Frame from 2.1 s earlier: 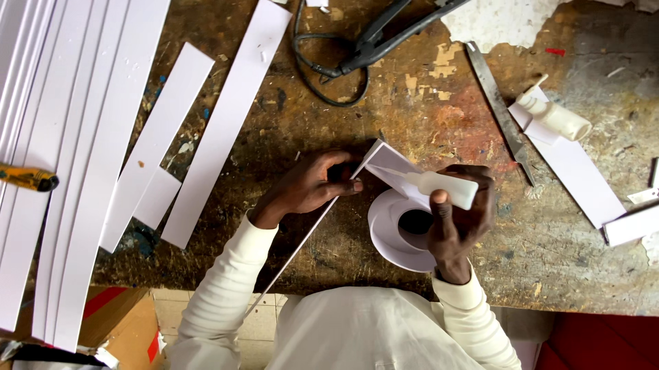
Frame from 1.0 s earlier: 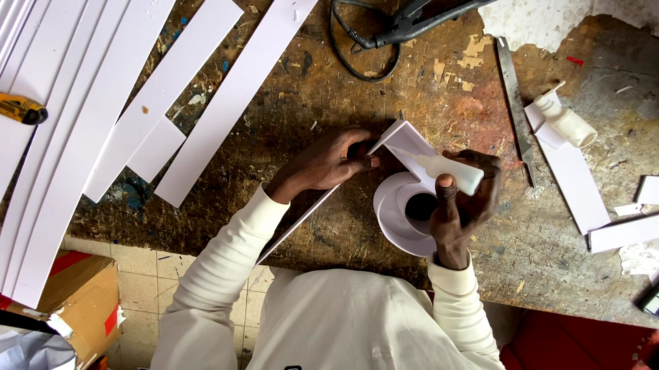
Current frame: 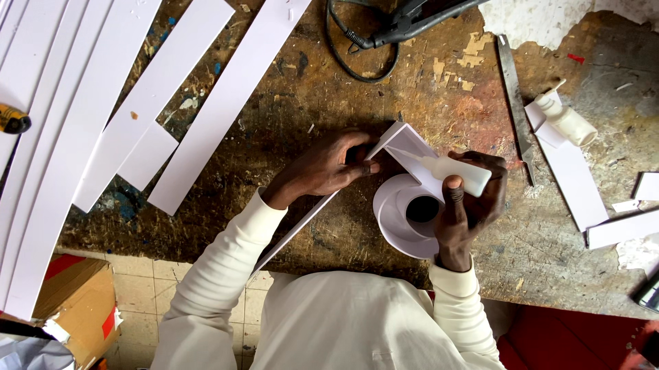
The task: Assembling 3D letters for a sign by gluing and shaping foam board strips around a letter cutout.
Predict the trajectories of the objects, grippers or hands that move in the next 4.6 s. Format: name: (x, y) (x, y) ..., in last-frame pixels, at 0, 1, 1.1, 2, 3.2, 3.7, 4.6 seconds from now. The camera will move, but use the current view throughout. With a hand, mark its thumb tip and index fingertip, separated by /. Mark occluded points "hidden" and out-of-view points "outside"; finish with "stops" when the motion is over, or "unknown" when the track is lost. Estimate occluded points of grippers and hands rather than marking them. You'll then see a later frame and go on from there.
white foam letter d: (411, 196) (412, 192) (412, 194) (419, 202) (433, 205) (432, 205) (424, 205)
long white foam strip: (311, 215) (318, 197) (314, 206) (314, 277) (335, 275) (333, 273) (325, 274)
translucent glue bottle with straight nozzle: (458, 175) (456, 171) (475, 171) (454, 151) (460, 92) stops
white glue bottle with bent nozzle: (567, 121) (567, 121) (567, 121) (567, 121) (474, 163) (479, 153) (496, 136)
right hand: (453, 179)/(467, 165) (452, 169)/(465, 156) (475, 173)/(487, 157) (436, 163)/(466, 146) (488, 175)/(458, 162) (486, 165)/(461, 165) (424, 169)/(427, 145)

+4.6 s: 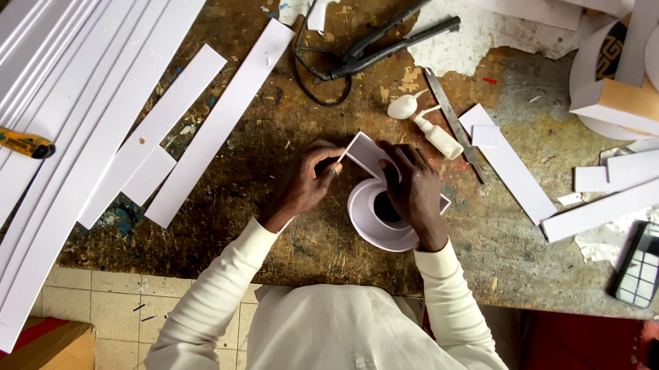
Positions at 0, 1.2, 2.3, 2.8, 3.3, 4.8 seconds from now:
long white foam strip: (288, 221) (274, 251) (175, 365) (147, 353) (147, 353) (242, 245)
yellow and black utility knife: (23, 143) (23, 143) (23, 143) (6, 138) (53, 123) (432, 165)
left hand: (340, 164)/(348, 150) (343, 160)/(347, 153) (275, 229)/(285, 207) (85, 144)/(53, 131) (55, 145)/(38, 138) (351, 152)/(372, 138)
right hand: (379, 161)/(380, 143) (366, 177)/(368, 182) (272, 219)/(264, 210) (138, 210)/(130, 167) (96, 169)/(110, 147) (430, 185)/(436, 175)

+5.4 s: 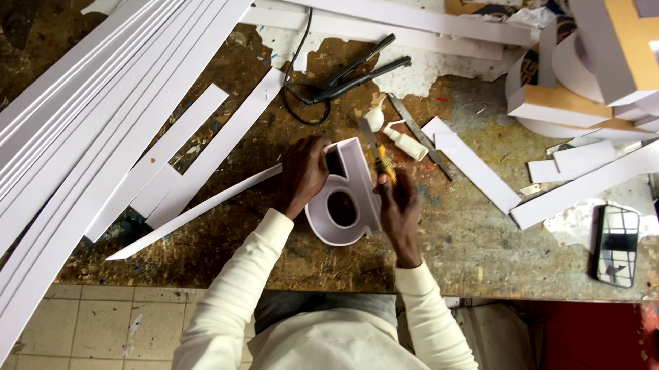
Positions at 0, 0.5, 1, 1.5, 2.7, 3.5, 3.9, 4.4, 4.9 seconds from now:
long white foam strip: (224, 194) (207, 195) (202, 200) (202, 213) (191, 212) (197, 213) (191, 214) (193, 213) (197, 211)
yellow and black utility knife: (381, 160) (337, 158) (336, 171) (320, 180) (292, 174) (297, 179) (293, 178) (302, 178) (306, 186)
left hand: (325, 145)/(331, 145) (322, 147)/(326, 146) (319, 150)/(322, 149) (317, 154)/(318, 156) stops
right hand: (379, 174)/(379, 173) (370, 172)/(361, 154) (361, 172)/(370, 142) (343, 185)/(343, 170) (328, 176)/(338, 168) (329, 177)/(346, 169) (329, 178)/(338, 170) (331, 177)/(339, 171) (332, 181)/(338, 178)

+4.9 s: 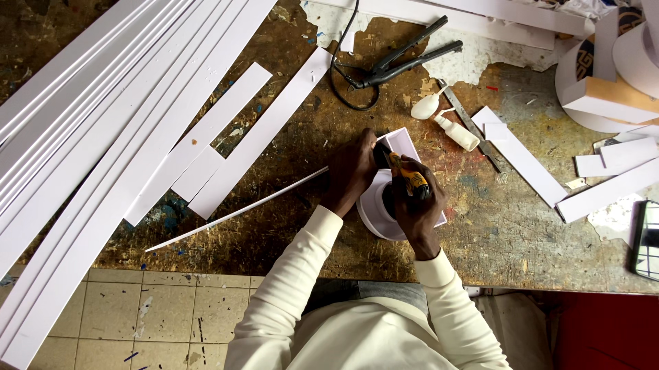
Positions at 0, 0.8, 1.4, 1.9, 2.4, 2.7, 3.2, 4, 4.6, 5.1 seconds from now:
yellow and black utility knife: (410, 177) (417, 182) (427, 184) (406, 172) (407, 171) (408, 177) (410, 175) (435, 183) (409, 171) (417, 169)
right hand: (392, 171)/(401, 168) (399, 174)/(408, 174) (404, 177)/(414, 173) (391, 168)/(399, 163) (392, 165)/(398, 163) (392, 169)/(399, 168) (394, 169)/(401, 167) (416, 181)/(421, 179) (395, 166)/(403, 165) (399, 163)/(408, 162)

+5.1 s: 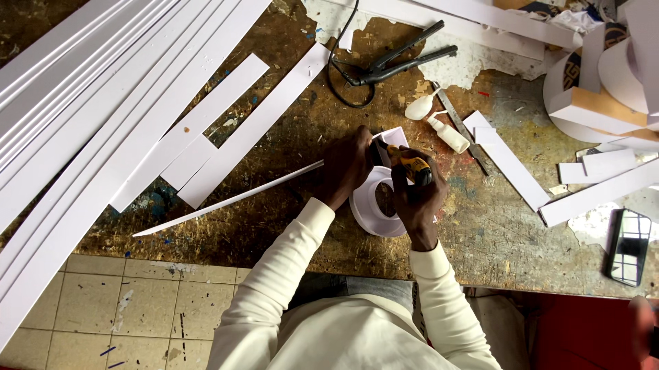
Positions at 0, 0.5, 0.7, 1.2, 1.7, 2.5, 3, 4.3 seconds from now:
yellow and black utility knife: (411, 164) (442, 174) (410, 181) (401, 174) (415, 169) (405, 173) (408, 174) (402, 175)
right hand: (393, 158)/(402, 157) (413, 164)/(421, 163) (396, 175)/(405, 170) (387, 166)/(393, 162) (396, 158)/(401, 158) (388, 165)/(395, 159) (389, 163)/(394, 161) (386, 167)/(393, 164)

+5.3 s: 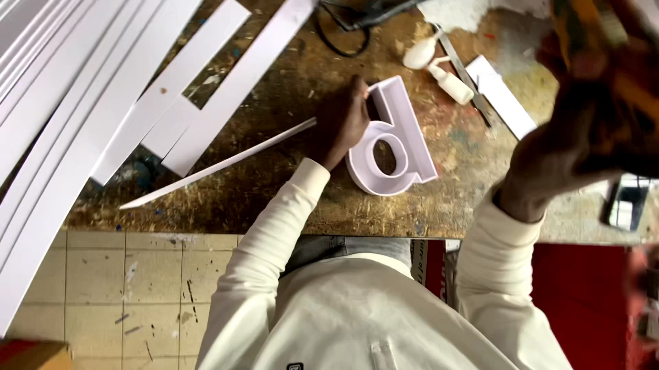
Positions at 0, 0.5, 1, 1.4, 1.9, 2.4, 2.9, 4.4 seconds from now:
white foam letter d: (392, 142) (380, 136) (375, 129) (380, 136) (384, 139) (378, 137) (375, 138) (384, 138)
yellow and black utility knife: (602, 62) (411, 121) (403, 120) (430, 126) (425, 109) (404, 104) (401, 108) (440, 116)
left hand: (362, 94)/(362, 93) (368, 97)/(365, 94) (369, 93)/(365, 95) (366, 96)/(365, 97) (363, 94)/(364, 90) (366, 102)/(368, 88) (369, 101)/(365, 89) (358, 93)/(357, 77)
right hand: (555, 101)/(613, 109) (389, 112)/(395, 110) (386, 111)/(389, 109) (408, 99)/(412, 103) (399, 102)/(404, 102) (381, 97)/(391, 98) (380, 100)/(389, 100) (401, 95)/(412, 98)

